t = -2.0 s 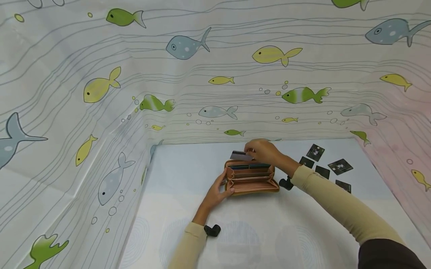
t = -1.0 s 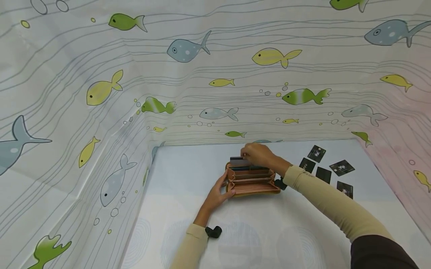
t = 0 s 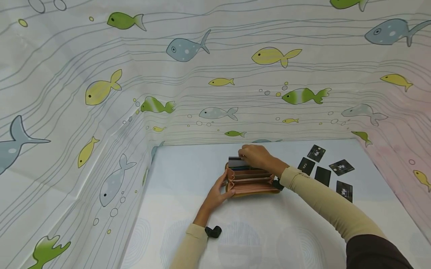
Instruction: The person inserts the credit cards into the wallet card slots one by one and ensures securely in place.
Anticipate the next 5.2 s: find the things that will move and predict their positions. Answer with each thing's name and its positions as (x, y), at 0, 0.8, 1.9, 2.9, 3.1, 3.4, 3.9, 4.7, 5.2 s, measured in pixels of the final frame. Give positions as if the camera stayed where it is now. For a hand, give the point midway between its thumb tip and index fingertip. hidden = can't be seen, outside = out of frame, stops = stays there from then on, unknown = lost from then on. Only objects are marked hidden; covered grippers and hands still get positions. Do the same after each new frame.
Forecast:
right hand: (238, 159) (239, 161) (235, 163) (236, 164) (236, 164) (238, 162) (263, 155) (305, 157) (328, 158)

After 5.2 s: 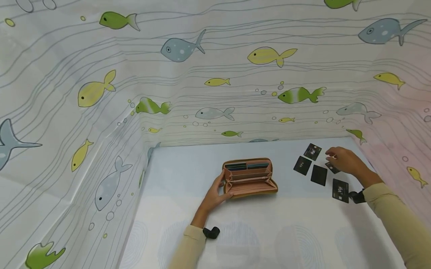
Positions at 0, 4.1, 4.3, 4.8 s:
black VIP card: (333, 167) hidden (340, 159) (320, 151)

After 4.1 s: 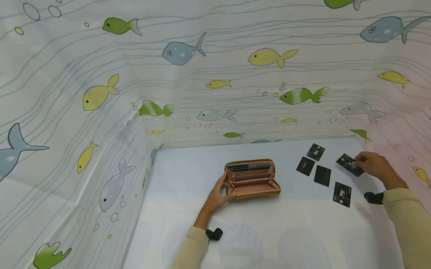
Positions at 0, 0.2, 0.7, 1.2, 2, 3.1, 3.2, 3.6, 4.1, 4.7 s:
black VIP card: hidden (342, 160) (321, 151) (302, 149) (278, 152) (264, 153) (263, 154) (260, 156) (259, 157) (260, 159)

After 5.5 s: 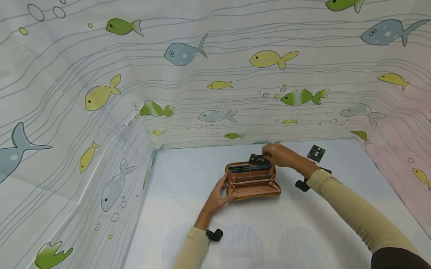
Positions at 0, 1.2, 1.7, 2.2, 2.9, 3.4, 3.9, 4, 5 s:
right hand: (260, 158) (262, 161) (261, 162) (261, 163) (262, 163) (264, 166) stops

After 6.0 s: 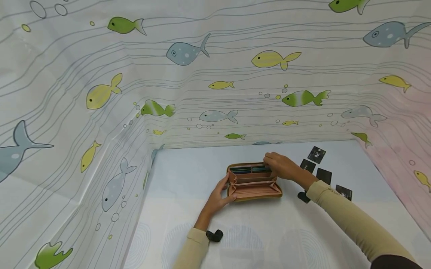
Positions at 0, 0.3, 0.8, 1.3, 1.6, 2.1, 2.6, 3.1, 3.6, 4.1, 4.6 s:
right hand: (263, 169) (267, 165) (290, 159) (304, 160) (307, 163) (305, 167) (304, 168) (304, 168) (306, 172) (303, 168) (307, 165)

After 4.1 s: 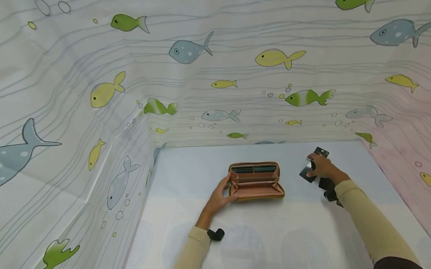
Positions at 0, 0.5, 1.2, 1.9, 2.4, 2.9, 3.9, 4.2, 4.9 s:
black card with small lettering: (308, 173) (312, 172) (311, 174) (309, 172) (296, 172) (274, 175) (252, 182) (249, 183) (247, 184)
right hand: (306, 168) (310, 165) (311, 170) (311, 171) (301, 172) (279, 177) (255, 183) (253, 185) (252, 187)

